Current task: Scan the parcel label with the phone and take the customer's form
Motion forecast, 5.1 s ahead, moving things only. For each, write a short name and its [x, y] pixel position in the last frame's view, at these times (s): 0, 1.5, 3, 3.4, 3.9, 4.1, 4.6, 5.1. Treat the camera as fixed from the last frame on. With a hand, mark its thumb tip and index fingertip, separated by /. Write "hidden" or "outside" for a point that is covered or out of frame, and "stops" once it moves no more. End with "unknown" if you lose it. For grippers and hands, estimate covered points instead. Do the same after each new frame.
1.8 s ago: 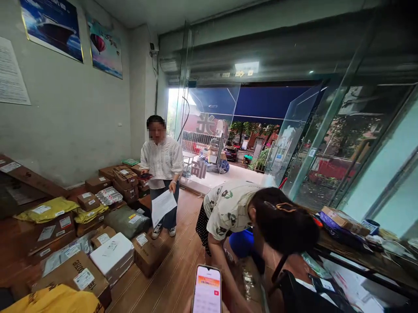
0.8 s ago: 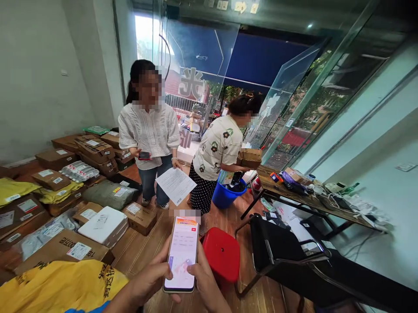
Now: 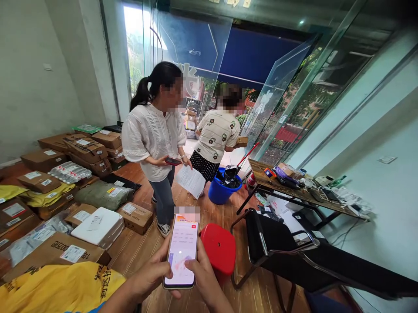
smartphone with lit screen: [182, 250] [185, 251] [186, 253] [186, 254] [186, 256] [186, 257] [189, 260] hidden
left hand: [170, 278]/[174, 230] [177, 281]/[182, 229] [178, 264]/[182, 231] [178, 256]/[181, 234] [175, 259]/[182, 233] [176, 260]/[182, 233] [179, 263]/[184, 237] unknown
right hand: [186, 263]/[184, 239] [189, 263]/[187, 236] [188, 263]/[189, 235] [200, 235]/[190, 243] [209, 264]/[206, 235] [208, 268]/[206, 236] [206, 272]/[204, 233] [261, 291]/[248, 246]

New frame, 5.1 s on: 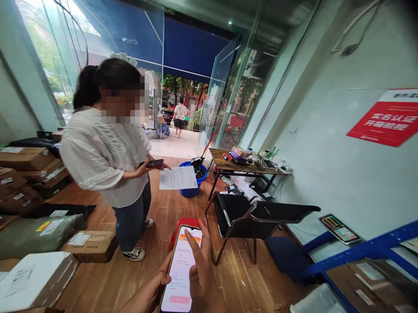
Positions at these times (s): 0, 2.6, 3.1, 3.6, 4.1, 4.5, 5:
smartphone with lit screen: hidden hidden hidden [256, 197] [340, 227] outside outside
white printed paper form: [178, 178] [178, 178] [202, 188] [237, 195] [294, 207] [351, 225] [348, 214]

